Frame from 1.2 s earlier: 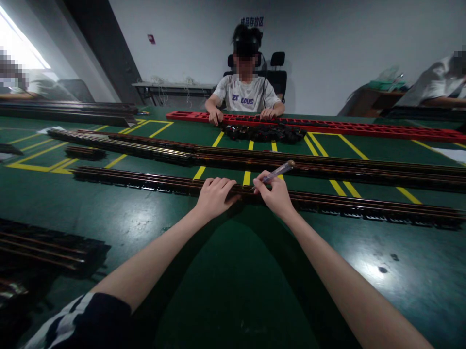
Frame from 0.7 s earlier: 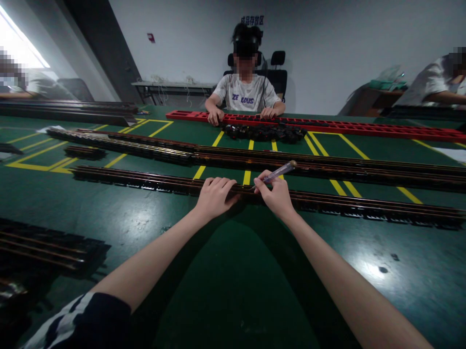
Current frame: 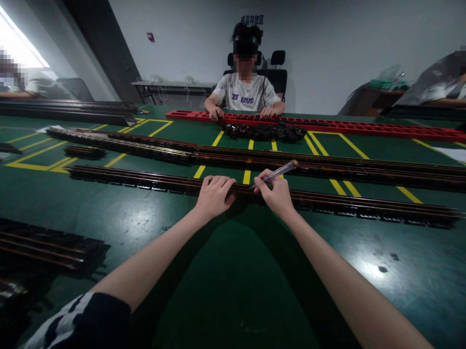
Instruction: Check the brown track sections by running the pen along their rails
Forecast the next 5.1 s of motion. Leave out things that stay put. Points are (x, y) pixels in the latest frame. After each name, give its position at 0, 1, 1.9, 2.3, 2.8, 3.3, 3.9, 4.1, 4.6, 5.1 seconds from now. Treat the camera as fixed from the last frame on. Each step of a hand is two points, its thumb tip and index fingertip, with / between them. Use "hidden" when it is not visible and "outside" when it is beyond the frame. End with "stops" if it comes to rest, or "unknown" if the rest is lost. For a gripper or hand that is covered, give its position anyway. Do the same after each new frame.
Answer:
clear purple pen: (277, 173) (277, 172) (275, 173) (274, 174) (276, 173) (281, 172) (279, 172) (280, 172) (280, 173) (290, 177)
long brown track section: (249, 194) (239, 193) (238, 192) (238, 192) (238, 193) (237, 193) (237, 192) (237, 194) (231, 193) (226, 191)
right hand: (255, 178)/(258, 187) (257, 178)/(258, 187) (252, 179)/(254, 186) (252, 180)/(255, 187) (253, 180)/(256, 187) (259, 178)/(260, 186) (258, 178)/(260, 187) (258, 178)/(260, 187) (259, 178)/(261, 186) (269, 180)/(270, 188)

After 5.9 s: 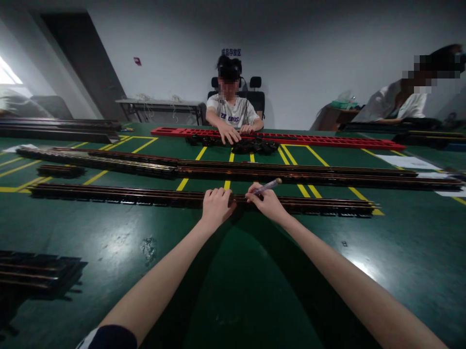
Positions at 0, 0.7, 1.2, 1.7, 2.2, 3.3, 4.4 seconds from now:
clear purple pen: (265, 188) (269, 188) (273, 188) (274, 186) (279, 186) stops
long brown track section: (203, 201) (203, 200) (203, 201) (201, 201) (196, 199) stops
left hand: (234, 199)/(232, 195) (232, 200)/(231, 194) (232, 200)/(230, 194) (232, 199)/(233, 194) (227, 198)/(235, 192) (240, 205)/(241, 193) (240, 204)/(240, 193)
right hand: (246, 193)/(249, 197) (247, 193)/(250, 197) (253, 190)/(255, 198) (254, 190)/(256, 196) (258, 190)/(261, 196) stops

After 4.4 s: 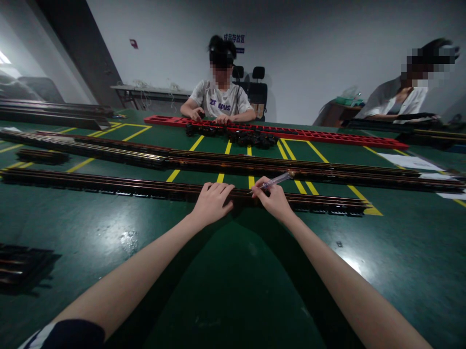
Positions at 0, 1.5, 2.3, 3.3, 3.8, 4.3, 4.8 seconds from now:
clear purple pen: (275, 181) (287, 181) (292, 177) (284, 181) (284, 183) (287, 179) (287, 180)
long brown track section: (183, 192) (183, 192) (183, 192) (173, 191) stops
right hand: (252, 187)/(255, 191) (266, 184)/(268, 192) (271, 183)/(272, 190) (261, 185)/(262, 192) (260, 185)/(262, 193) (266, 184)/(267, 192) (266, 184)/(267, 193)

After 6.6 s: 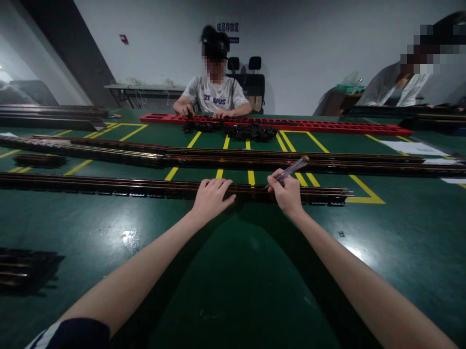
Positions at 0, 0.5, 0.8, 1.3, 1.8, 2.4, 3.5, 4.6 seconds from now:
long brown track section: (162, 188) (161, 188) (157, 188) (152, 188) (150, 188) (145, 187) stops
left hand: (235, 193)/(232, 182) (233, 192)/(234, 182) (230, 191)/(234, 182) (226, 190)/(232, 182) (224, 191)/(233, 182) (219, 189)/(229, 182) (228, 189)/(233, 183) (234, 192)/(232, 183)

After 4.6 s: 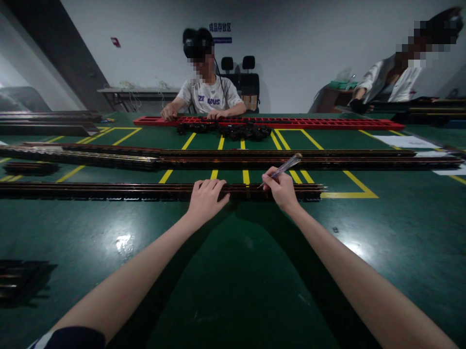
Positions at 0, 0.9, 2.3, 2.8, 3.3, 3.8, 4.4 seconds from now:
long brown track section: (135, 191) (124, 191) (115, 192) stops
left hand: (228, 193)/(226, 183) (219, 190)/(228, 182) (221, 193)/(228, 182) (222, 194)/(229, 183) (224, 193)/(228, 183) stops
right hand: (262, 175)/(264, 182) (253, 179)/(255, 185) (260, 176)/(262, 185) (263, 174)/(264, 184) stops

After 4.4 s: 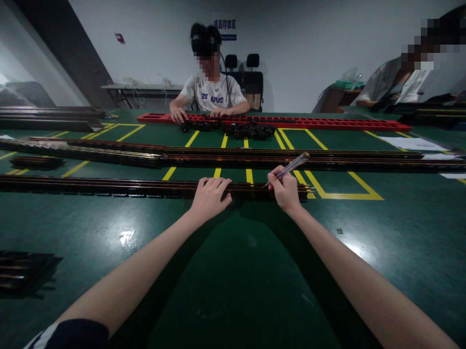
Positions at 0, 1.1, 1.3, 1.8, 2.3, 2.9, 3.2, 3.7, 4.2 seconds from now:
long brown track section: (120, 188) (122, 188) (119, 188) (116, 187) (110, 186) (105, 186) (103, 186) (99, 187) (93, 186)
left hand: (230, 192)/(231, 182) (233, 193)/(230, 182) (234, 193)/(230, 181) (232, 192)/(230, 182) (227, 189)/(230, 181) (223, 189)/(230, 182) (221, 189)/(230, 182) (219, 189)/(229, 182) (218, 188)/(228, 182)

